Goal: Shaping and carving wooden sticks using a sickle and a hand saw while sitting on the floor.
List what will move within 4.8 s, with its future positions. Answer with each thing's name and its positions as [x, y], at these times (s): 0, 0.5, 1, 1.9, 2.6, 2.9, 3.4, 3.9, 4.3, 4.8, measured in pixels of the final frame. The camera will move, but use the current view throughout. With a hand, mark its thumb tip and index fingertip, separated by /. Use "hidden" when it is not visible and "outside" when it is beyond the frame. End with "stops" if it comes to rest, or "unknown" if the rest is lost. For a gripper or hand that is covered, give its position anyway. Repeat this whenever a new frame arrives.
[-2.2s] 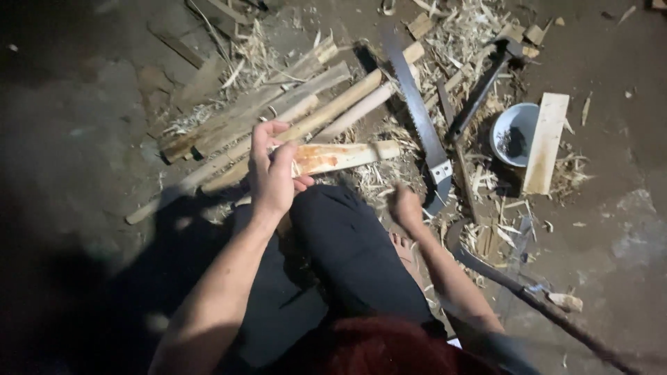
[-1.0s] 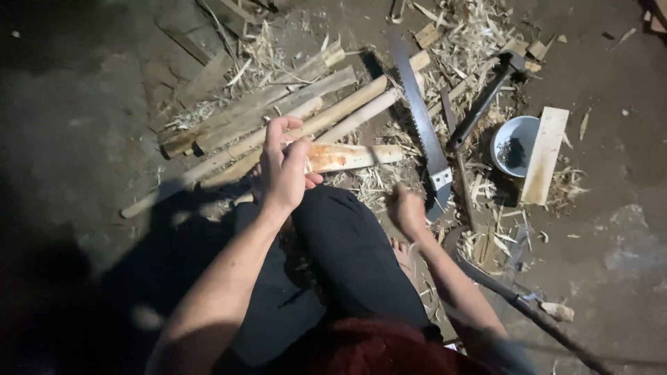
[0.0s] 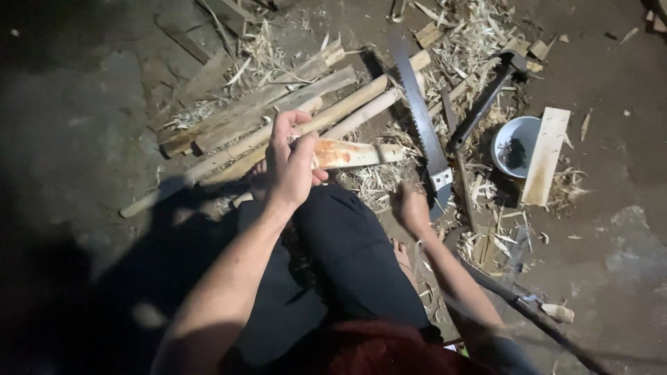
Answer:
narrow metal knife blade: [388, 170] [404, 169] [384, 164] [400, 166] [392, 177] [395, 177] [385, 176] [372, 173] [372, 169] [398, 177]
left hand: [315, 135]/[309, 120] [317, 134]/[312, 120] [320, 134]/[314, 121] [338, 135]/[327, 124] [311, 143]/[313, 144] [311, 143]/[313, 143] [311, 141]/[313, 141] [309, 141]/[312, 141] stops
right hand: [395, 195]/[401, 192] [406, 199]/[410, 199] [399, 202]/[404, 200] [406, 200]/[409, 196] [397, 206]/[401, 203] [397, 205]/[402, 204] [395, 209]/[398, 203] [388, 209]/[393, 205] [389, 204]/[392, 205] [403, 205]/[405, 206]

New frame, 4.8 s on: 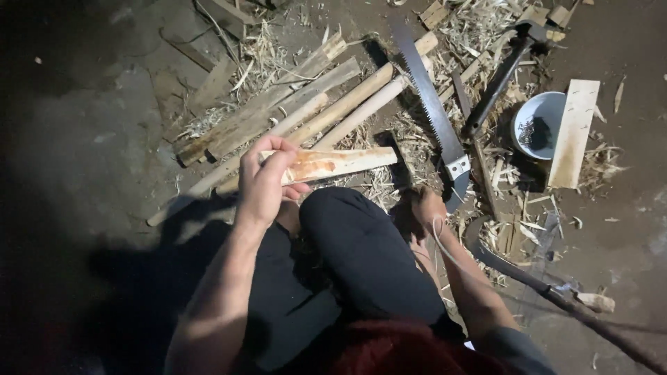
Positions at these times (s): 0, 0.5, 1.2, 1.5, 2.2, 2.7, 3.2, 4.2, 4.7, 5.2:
narrow metal knife blade: [407, 167] [393, 170] [377, 166] [392, 169] [390, 165] [369, 158] [390, 167] [385, 164] [394, 170] [382, 169]
left hand: [290, 151]/[295, 148] [295, 150]/[296, 147] [282, 141]/[282, 133] [284, 146]/[283, 136] [286, 147]/[284, 134] [286, 143]/[283, 128] [282, 142]/[279, 126] stops
right hand: [414, 196]/[417, 196] [402, 200]/[406, 197] [389, 195]/[392, 193] [400, 190]/[401, 188] [397, 191]/[401, 185] [392, 197]/[398, 193] [401, 201]/[405, 196] [401, 192]/[403, 185] [408, 199]/[405, 189] [398, 198]/[400, 193]

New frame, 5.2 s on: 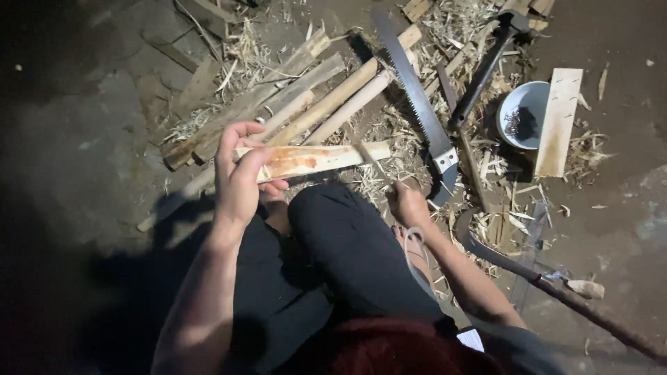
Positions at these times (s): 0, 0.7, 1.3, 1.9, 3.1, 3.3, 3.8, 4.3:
narrow metal knife blade: [375, 166] [365, 156] [379, 160] [382, 163] [377, 165] [350, 157] [367, 151] [344, 155]
right hand: [392, 194]/[395, 189] [385, 192]/[388, 186] [391, 189]/[394, 186] [389, 197]/[396, 192] [386, 191]/[390, 187] [379, 194]/[382, 188] [384, 190]/[388, 185] [372, 191]/[378, 188]

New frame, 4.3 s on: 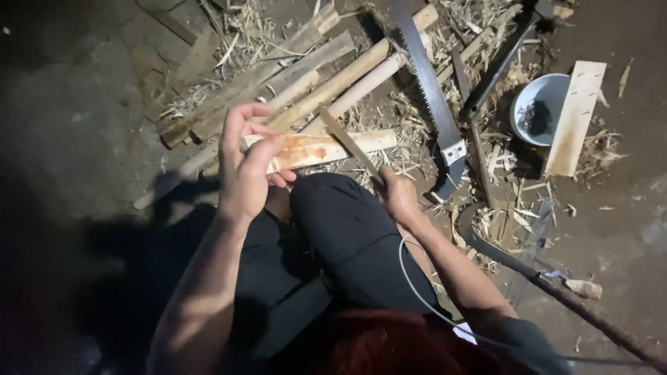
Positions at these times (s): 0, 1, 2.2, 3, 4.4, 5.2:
flat tapered wood piece with orange stain: [319, 149] [323, 151] [333, 157] [334, 154] [335, 152] [337, 158]
narrow metal knife blade: [350, 145] [349, 146] [379, 144] [357, 149] [386, 151] [388, 156]
left hand: [275, 137]/[266, 113] [280, 142]/[270, 118] [297, 151]/[287, 120] [297, 150]/[288, 120] [305, 158]/[294, 128] [306, 157]/[295, 130]
right hand: [377, 183]/[383, 180] [378, 188]/[384, 184] [394, 192]/[398, 177] [384, 190]/[390, 184] [393, 189]/[398, 180] [390, 187]/[396, 183]

